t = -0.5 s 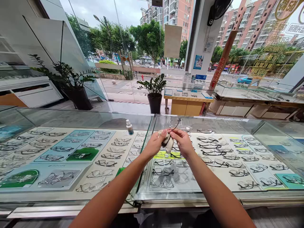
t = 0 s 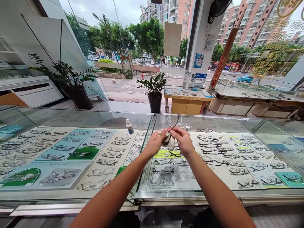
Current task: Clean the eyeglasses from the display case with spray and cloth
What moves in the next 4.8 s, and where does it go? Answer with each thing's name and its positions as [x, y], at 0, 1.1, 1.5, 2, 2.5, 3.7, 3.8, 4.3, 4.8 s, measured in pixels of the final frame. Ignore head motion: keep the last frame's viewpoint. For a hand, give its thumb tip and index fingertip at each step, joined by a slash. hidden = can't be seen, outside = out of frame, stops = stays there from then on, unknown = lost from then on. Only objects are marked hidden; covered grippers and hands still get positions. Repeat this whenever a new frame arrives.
eyeglasses with thin metal rims and dark temples: [170, 134] [173, 130] [180, 129] [168, 127] [167, 131] [179, 96] [179, 97] stops
cream cleaning cloth: [169, 141] [167, 133] hidden hidden hidden hidden hidden hidden hidden
left hand: [167, 129]/[172, 132] [163, 126]/[166, 131] [155, 130]/[151, 127] [169, 135]/[159, 118] [168, 134]/[162, 122] [170, 103]/[158, 89] [171, 104]/[159, 89] stops
right hand: [171, 131]/[168, 131] [177, 127]/[175, 126] [184, 123]/[182, 126] [177, 129]/[174, 132] [174, 131]/[172, 135] [194, 105]/[197, 93] stops

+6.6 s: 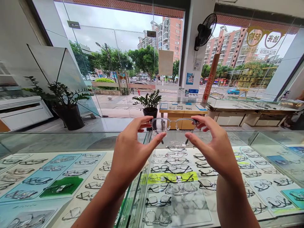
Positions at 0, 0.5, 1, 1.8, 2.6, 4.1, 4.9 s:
eyeglasses with thin metal rims and dark temples: [173, 125] [173, 125] [173, 125] [172, 125] [172, 125] [172, 125] [170, 119]
left hand: [164, 133]/[154, 118] [165, 133]/[155, 119] [165, 133]/[155, 120] [165, 133]/[154, 120] [164, 132]/[154, 119] [163, 133]/[154, 119] [163, 127]/[148, 111]
right hand: [187, 134]/[190, 119] [186, 134]/[190, 119] [187, 134]/[191, 119] [186, 134]/[190, 120] [185, 134]/[189, 121] [185, 134]/[189, 120] [196, 119]/[193, 113]

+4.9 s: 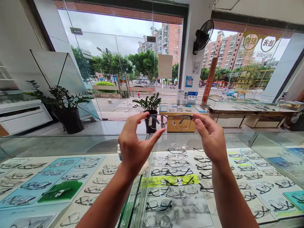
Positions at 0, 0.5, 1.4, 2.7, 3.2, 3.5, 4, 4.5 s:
eyeglasses with thin metal rims and dark temples: [171, 121] [172, 122] [174, 122] [170, 123] [173, 133] [173, 134] [174, 128] [169, 126]
left hand: [163, 129]/[148, 114] [165, 130]/[152, 115] [166, 131]/[155, 115] [165, 129]/[149, 112] [172, 140]/[165, 118] [171, 142]/[168, 118] [169, 132]/[168, 135] [170, 131]/[168, 131]
right hand: [195, 121]/[192, 115] [197, 119]/[191, 118] [197, 121]/[188, 120] [192, 123]/[190, 123] [181, 136]/[180, 137] [179, 138]/[178, 140] [179, 130]/[179, 133] [171, 133]/[168, 131]

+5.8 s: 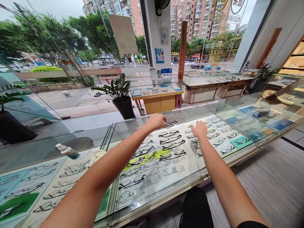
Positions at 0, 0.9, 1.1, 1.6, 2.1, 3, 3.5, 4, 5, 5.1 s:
eyeglasses with thin black frame: [170, 124] [173, 125] [172, 124] [171, 123] [157, 118] [113, 136] [117, 140] [120, 138] stops
left hand: [166, 123]/[165, 124] [169, 128]/[168, 129] [169, 128]/[168, 128] [168, 124]/[168, 124] [158, 118]/[155, 120] [111, 137]/[117, 136] [116, 139]/[121, 139] [115, 138]/[118, 139] stops
right hand: [193, 125]/[197, 123] [193, 124]/[197, 123] [193, 124]/[197, 123] [193, 124]/[196, 123] [194, 125]/[197, 122] [145, 128]/[146, 130] [119, 142]/[125, 143] [128, 135]/[131, 136] [128, 141]/[126, 138] [130, 139]/[129, 138]

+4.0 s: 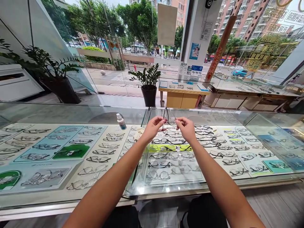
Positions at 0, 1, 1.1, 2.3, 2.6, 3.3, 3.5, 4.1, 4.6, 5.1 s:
eyeglasses with thin black frame: [169, 121] [170, 121] [170, 121] [174, 122] [175, 122] [179, 118] [180, 118] [172, 122] [170, 123] [178, 120]
small spray bottle with white cap: [121, 122] [121, 122] [121, 122] [121, 122] [121, 122] [122, 116] [136, 113] [159, 124] [156, 124] [162, 125]
left hand: [167, 120]/[164, 122] [166, 120]/[164, 122] [165, 119]/[163, 121] [171, 124]/[171, 126] [144, 112]/[144, 110] [128, 118]/[122, 115] [143, 112]/[140, 111] [161, 117]/[162, 127] [161, 118]/[160, 127] [169, 122]/[163, 130]
right hand: [175, 120]/[175, 122] [173, 126]/[170, 123] [174, 125]/[172, 123] [170, 126]/[168, 126] [173, 124]/[169, 126] [180, 119]/[174, 121] [180, 119]/[175, 121] [171, 125]/[167, 130] [167, 128]/[163, 135] [175, 121]/[171, 126]

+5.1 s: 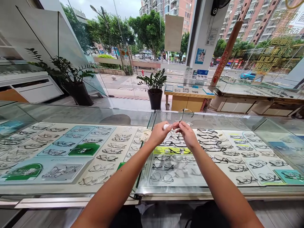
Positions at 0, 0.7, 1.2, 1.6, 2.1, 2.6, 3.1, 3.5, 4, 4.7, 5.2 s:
eyeglasses with thin black frame: [182, 122] [182, 123] [176, 126] [176, 127] [177, 126] [179, 127] [178, 127] [179, 125] [179, 125] [180, 124] [182, 122]
cream cleaning cloth: [146, 136] [146, 136] [146, 136] [146, 136] [146, 136] [146, 136] [152, 135] [157, 125] [164, 125] [167, 129] [170, 135]
small spray bottle with white cap: [166, 127] [169, 130] [160, 125] [150, 120] [131, 121] stops
left hand: [173, 125]/[167, 132] [176, 129]/[169, 134] [167, 121]/[161, 129] [156, 115]/[153, 122] [135, 119]/[135, 119] [140, 114]/[135, 111] [154, 136]/[150, 132] [154, 118]/[155, 120] [161, 120]/[163, 120] [161, 130]/[172, 122] [172, 132]/[171, 135]
right hand: [179, 123]/[175, 128] [179, 123]/[175, 128] [172, 130]/[169, 136] [172, 130]/[170, 136] [173, 129]/[171, 134] [175, 128]/[173, 133] [175, 127]/[172, 133] [175, 127]/[172, 132] [175, 127]/[172, 132] [178, 125]/[175, 129] [182, 123]/[178, 126]

